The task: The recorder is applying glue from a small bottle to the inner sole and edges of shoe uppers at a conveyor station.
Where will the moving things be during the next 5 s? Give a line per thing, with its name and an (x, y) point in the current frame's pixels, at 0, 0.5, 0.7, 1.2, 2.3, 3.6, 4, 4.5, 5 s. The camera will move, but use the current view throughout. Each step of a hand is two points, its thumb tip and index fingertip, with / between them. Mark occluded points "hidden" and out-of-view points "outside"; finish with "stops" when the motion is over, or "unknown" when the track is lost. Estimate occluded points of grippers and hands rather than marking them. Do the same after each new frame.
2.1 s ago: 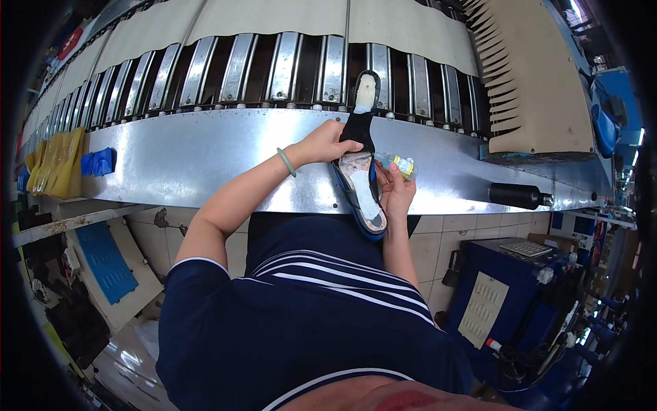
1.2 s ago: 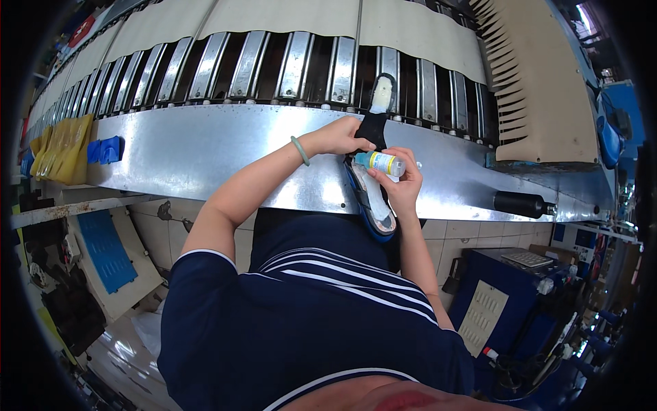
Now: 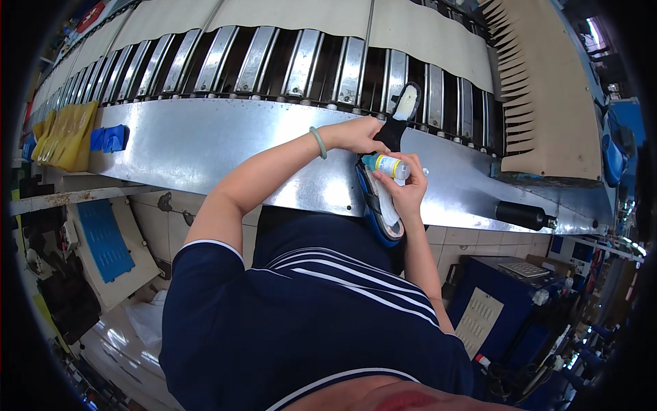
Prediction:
small glue bottle with yellow label: (388, 166) (390, 167) (391, 168) (413, 177) (411, 174) (382, 176) (381, 175) (381, 173) (397, 176)
black outsole with cream heel: (396, 123) (399, 124) (398, 124) (385, 142) (385, 131) (389, 130) (390, 131) (391, 129) (385, 136)
left hand: (381, 152)/(372, 148) (381, 152)/(376, 147) (382, 152)/(375, 149) (367, 170)/(364, 159) (373, 163)/(358, 162) (371, 161)/(368, 158) (373, 160)/(366, 158) (373, 158)/(366, 156) (367, 169)/(360, 162)
right hand: (375, 174)/(389, 157) (377, 174)/(389, 159) (379, 176)/(392, 160) (409, 179)/(415, 170) (401, 176)/(413, 166) (370, 186)/(379, 166) (371, 185)/(378, 165) (370, 184)/(378, 163) (385, 183)/(396, 166)

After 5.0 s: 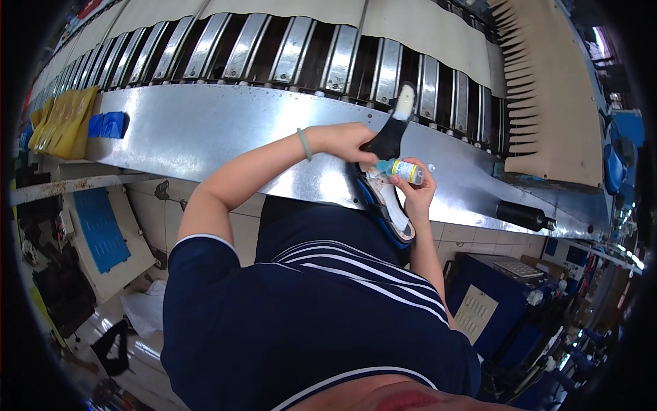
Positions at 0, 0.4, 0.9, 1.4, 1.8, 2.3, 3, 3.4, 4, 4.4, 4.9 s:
small glue bottle with yellow label: (403, 171) (414, 171) (404, 170) (395, 171) (396, 171) (399, 171) (383, 162) (387, 157) (388, 155) stops
sandal upper on blue last: (387, 206) (383, 204) (380, 203) (378, 201) (378, 204) (380, 204) (383, 201) (385, 198) (389, 190) stops
black outsole with cream heel: (393, 129) (398, 132) (388, 127) (386, 125) (380, 127) (383, 122) (385, 119) (381, 123) stops
left hand: (373, 162)/(366, 155) (367, 160)/(361, 155) (364, 154)/(356, 152) (364, 153)/(363, 153) (360, 161)/(352, 156) (367, 150)/(357, 151) (369, 144)/(354, 146) (371, 146)/(354, 148) (370, 151)/(358, 157) stops
right hand: (391, 178)/(403, 161) (402, 176)/(414, 161) (393, 178)/(407, 162) (385, 179)/(397, 162) (384, 179)/(397, 162) (390, 179)/(399, 162) (377, 174)/(382, 153) (383, 169)/(386, 148) (390, 164)/(386, 147) (385, 163)/(380, 147) (381, 163)/(377, 148)

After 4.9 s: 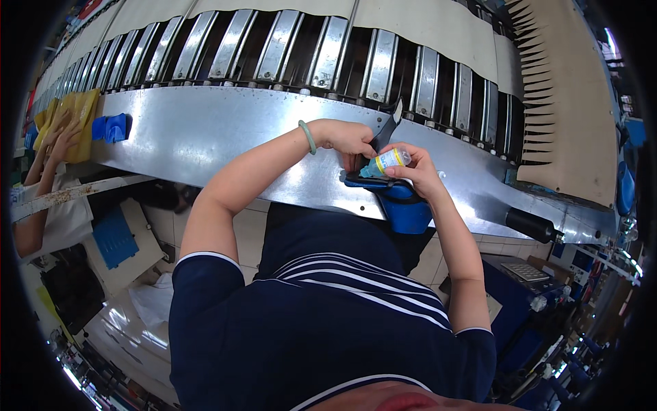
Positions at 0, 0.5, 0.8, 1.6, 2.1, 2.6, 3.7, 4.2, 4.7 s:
left hand: (374, 156)/(363, 165) (375, 158)/(367, 167) (375, 157)/(367, 166) (371, 152)/(361, 161) (354, 181)/(364, 169) (351, 172)/(353, 172) (355, 174)/(354, 170) (353, 168)/(350, 166) (353, 163)/(350, 162)
right hand: (387, 172)/(383, 155) (383, 177)/(380, 157) (383, 176)/(379, 157) (377, 177)/(375, 158) (380, 177)/(379, 159) (375, 182)/(375, 162) (379, 177)/(379, 159) (381, 174)/(380, 156) (375, 175)/(376, 158)

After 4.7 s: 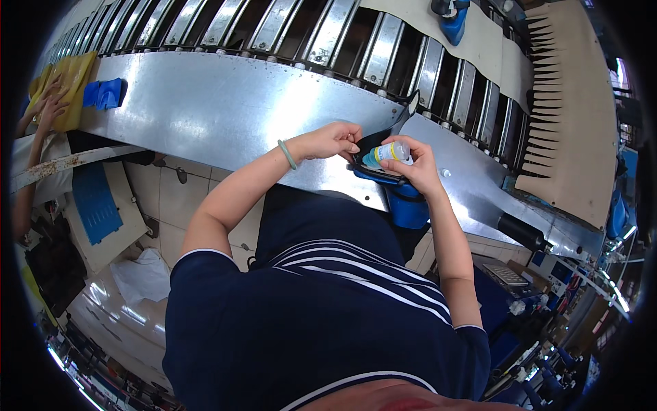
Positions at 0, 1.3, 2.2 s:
small glue bottle with yellow label: (388, 153) (386, 152) (488, 182)
left hand: (359, 150)/(356, 149) (356, 148)/(351, 146) (353, 137)/(352, 136)
right hand: (382, 165)/(385, 147) (382, 163)/(383, 147) (492, 186)/(486, 175)

